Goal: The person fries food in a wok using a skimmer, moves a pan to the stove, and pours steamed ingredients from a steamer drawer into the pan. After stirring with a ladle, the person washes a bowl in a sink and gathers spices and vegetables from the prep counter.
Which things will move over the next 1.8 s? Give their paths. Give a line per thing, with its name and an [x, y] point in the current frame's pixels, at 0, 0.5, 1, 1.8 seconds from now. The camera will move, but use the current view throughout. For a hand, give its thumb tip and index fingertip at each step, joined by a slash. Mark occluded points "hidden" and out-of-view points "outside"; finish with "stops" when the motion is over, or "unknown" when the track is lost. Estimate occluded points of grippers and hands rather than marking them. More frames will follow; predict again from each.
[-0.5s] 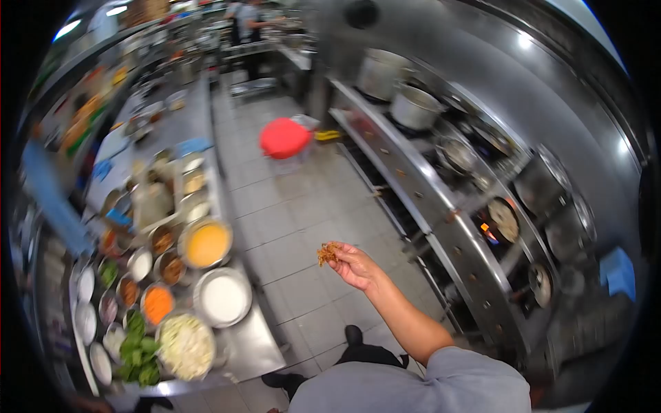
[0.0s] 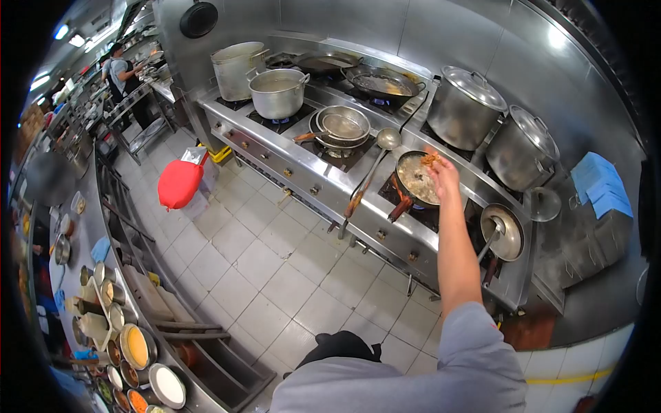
handful of brown fried bits: [428, 159] [418, 173] hidden hidden
left hand: [272, 400]/[272, 398] [286, 410]/[285, 409] outside outside
right hand: [433, 160]/[433, 155] [451, 141]/[450, 141] [396, 133]/[398, 130] outside/[124, 411]

